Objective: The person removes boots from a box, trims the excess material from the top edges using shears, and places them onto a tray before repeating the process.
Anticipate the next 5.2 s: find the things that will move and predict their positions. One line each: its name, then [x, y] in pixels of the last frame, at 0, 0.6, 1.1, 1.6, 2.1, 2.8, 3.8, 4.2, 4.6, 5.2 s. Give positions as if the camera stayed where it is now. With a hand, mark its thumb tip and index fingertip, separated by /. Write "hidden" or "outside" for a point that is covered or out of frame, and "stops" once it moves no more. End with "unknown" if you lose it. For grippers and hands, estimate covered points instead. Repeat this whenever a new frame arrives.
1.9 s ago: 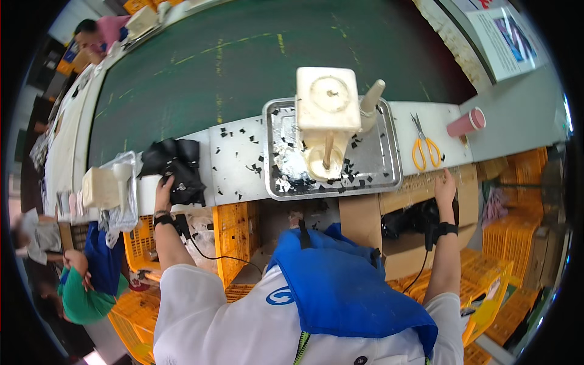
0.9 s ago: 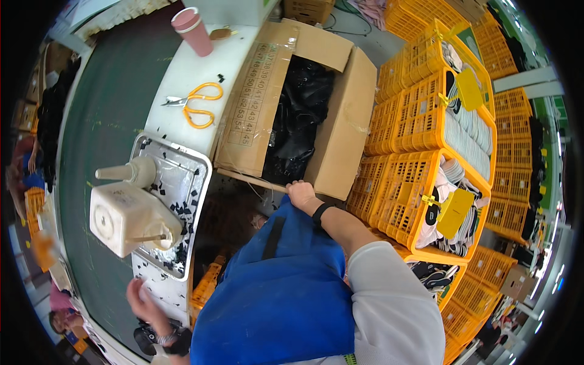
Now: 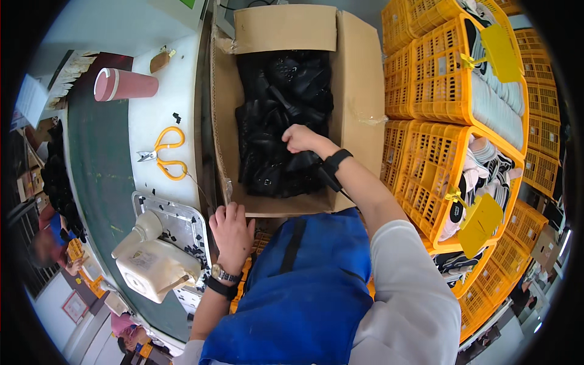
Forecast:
bunch of black boot uppers: hidden [271, 173] [274, 172] [307, 226] [228, 271] [244, 269] [199, 242] [172, 256] [152, 256] [181, 258]
left hand: [252, 222]/[243, 208] [251, 227]/[242, 211] [253, 222]/[245, 206] [301, 232]/[285, 194] [243, 260]/[212, 225] [227, 251]/[231, 230] [209, 255]/[188, 225] [206, 266]/[167, 237] [223, 284]/[165, 241] [181, 276]/[165, 241]
right hand: [287, 143]/[282, 139] [265, 161]/[256, 138] [287, 165]/[286, 152] [324, 230]/[337, 188] [297, 303]/[286, 263] [290, 297]/[302, 271] [210, 288]/[189, 205] [224, 294]/[207, 228] [209, 273]/[191, 265] [207, 260]/[191, 249]

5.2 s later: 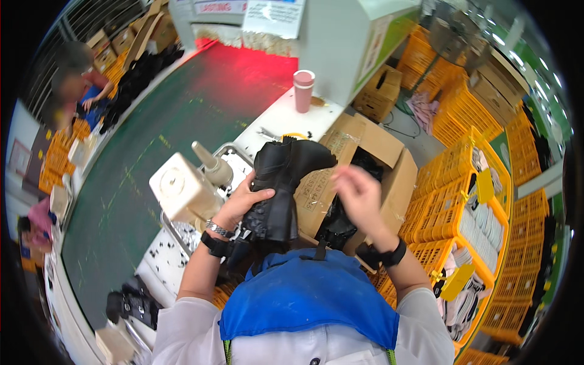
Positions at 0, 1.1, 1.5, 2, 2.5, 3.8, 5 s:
yellow-handled shears: [281, 137] [374, 190] [391, 228] [384, 238] [382, 242] [394, 229] [383, 235]
bunch of black boot uppers: [281, 185] [278, 217] [311, 219] [312, 225] [314, 229] [314, 230] [315, 234]
left hand: [273, 192]/[270, 172] [268, 229]/[265, 195] [296, 227]/[303, 192] [300, 233]/[313, 201] [305, 237]/[320, 207] [300, 236]/[316, 204] [289, 247]/[315, 214]
right hand: [338, 179]/[333, 168] [360, 198]/[360, 178] [378, 239]/[376, 217] [374, 251]/[368, 231] [374, 254]/[369, 237] [379, 244]/[378, 227] [380, 244]/[375, 233]

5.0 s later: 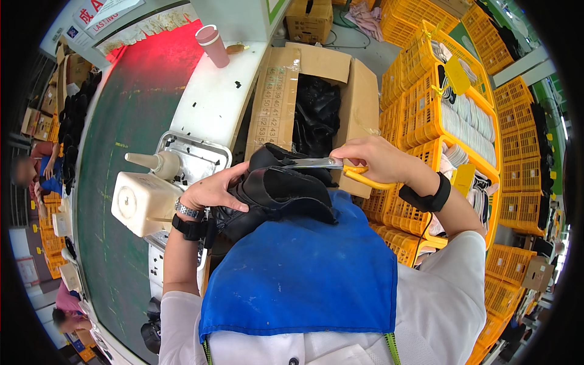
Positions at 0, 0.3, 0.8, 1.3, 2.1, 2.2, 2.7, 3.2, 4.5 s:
yellow-handled shears: [339, 166] [343, 176] [339, 177] [342, 135] [221, 102] [222, 106] stops
open cardboard box: [314, 115] [314, 115] [314, 115] [314, 115] [314, 115] [314, 115] [314, 115] [307, 132] [313, 118]
bunch of black boot uppers: [272, 189] [273, 192] [273, 193] [260, 193] [150, 291] [160, 287] [151, 286] stops
left hand: [248, 215]/[264, 166] [249, 216]/[264, 167] [249, 218]/[263, 168] [237, 219]/[244, 169] [176, 294]/[154, 304] [187, 289]/[164, 291] [186, 244]/[168, 229] [292, 190]/[289, 181] [282, 172]/[280, 164]
right hand: [349, 173]/[337, 164] [348, 186]/[339, 174] [344, 185]/[331, 172] [341, 148]/[341, 129] [239, 101]/[231, 93] [239, 103]/[231, 94] [326, 127]/[323, 124] [312, 128]/[308, 127] [318, 162]/[317, 162]

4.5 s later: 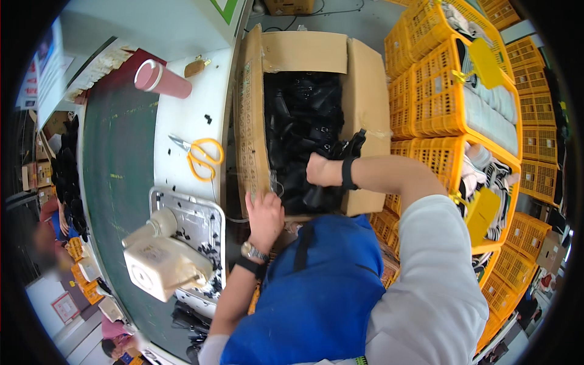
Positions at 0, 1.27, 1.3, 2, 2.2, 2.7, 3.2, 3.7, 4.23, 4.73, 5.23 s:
yellow-handled shears: [199, 154] [199, 154] [199, 154] [199, 154] [199, 154] [198, 149] [306, 133] [342, 260] [326, 282] [328, 289] [329, 291]
bunch of black boot uppers: [306, 178] [283, 248] [286, 243] [234, 229] [230, 231] [238, 276] [232, 263] [263, 259] [264, 262] stops
left hand: [282, 209]/[278, 200] [283, 305]/[252, 257] [292, 301]/[259, 262] [220, 265]/[218, 233] [211, 285]/[214, 253] [236, 306]/[234, 279] [218, 285]/[217, 251] [249, 283]/[252, 242] [252, 286]/[253, 246] stops
right hand: [322, 178]/[321, 177] [291, 290]/[284, 249] [292, 288]/[284, 248] [267, 258]/[259, 237] [286, 167]/[284, 165] [214, 151]/[202, 135] [299, 140]/[298, 100] [344, 253]/[325, 228] [334, 265]/[312, 253] [335, 275]/[325, 264] [335, 270]/[322, 263]

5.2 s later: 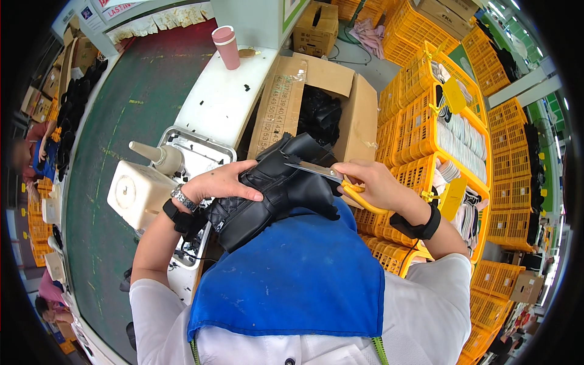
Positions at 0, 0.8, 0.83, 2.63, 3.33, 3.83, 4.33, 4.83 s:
yellow-handled shears: [343, 182] [356, 186] [357, 187] [354, 191] [376, 158] [365, 149] [349, 156] [346, 166]
left hand: [264, 199]/[267, 174] [240, 210]/[254, 175] [240, 210]/[255, 175] [241, 211]/[253, 179] [238, 196]/[238, 176] [245, 198]/[244, 177] [246, 202]/[249, 181] [247, 205]/[251, 181]
right hand: [342, 186]/[334, 171] [355, 192]/[346, 170] [354, 193]/[345, 172] [346, 200]/[344, 189] [368, 165]/[369, 142] [367, 160]/[358, 138] [355, 165]/[344, 146] [352, 177]/[341, 155]

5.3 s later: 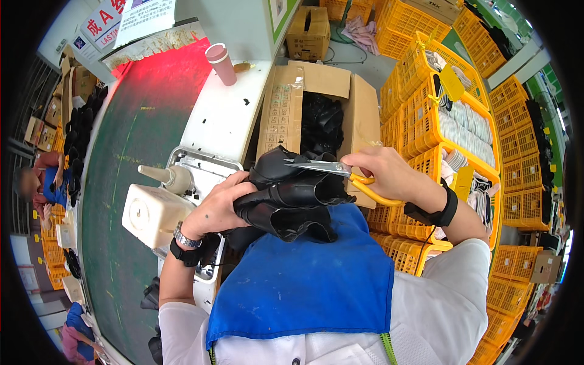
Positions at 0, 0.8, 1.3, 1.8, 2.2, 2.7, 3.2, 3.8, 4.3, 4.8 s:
yellow-handled shears: [349, 173] [348, 184] [372, 116] [251, 111] [237, 118] [228, 129] stops
bunch of black boot uppers: hidden hidden [163, 306] [163, 306] [163, 306] [163, 306] [173, 293] [178, 313] [177, 311] hidden
bunch of black boot uppers: [287, 196] [287, 200] [284, 189] [178, 261] [141, 361] [163, 320] [175, 308] [178, 325] [165, 327] hidden
black buckled boot uppers: [155, 347] [155, 347] [155, 347] [155, 347] [155, 347] [155, 347] [175, 345] [173, 344] [159, 344] hidden
left hand: [257, 219]/[260, 196] [257, 222]/[259, 200] [254, 219]/[251, 190] [193, 297]/[174, 293] [166, 355]/outside [187, 323]/[161, 333] [182, 334]/[184, 349] [188, 350]/[186, 348] [134, 339]/[125, 340] [296, 203]/[301, 191]
right hand: [357, 183]/[345, 167] [350, 194]/[339, 178] [363, 128]/[365, 112] [253, 116]/[246, 103] [240, 120]/[231, 110] [207, 117]/[199, 109] [180, 287]/[181, 271] [191, 317]/[188, 314] [251, 245]/[251, 250] [309, 199]/[302, 189]

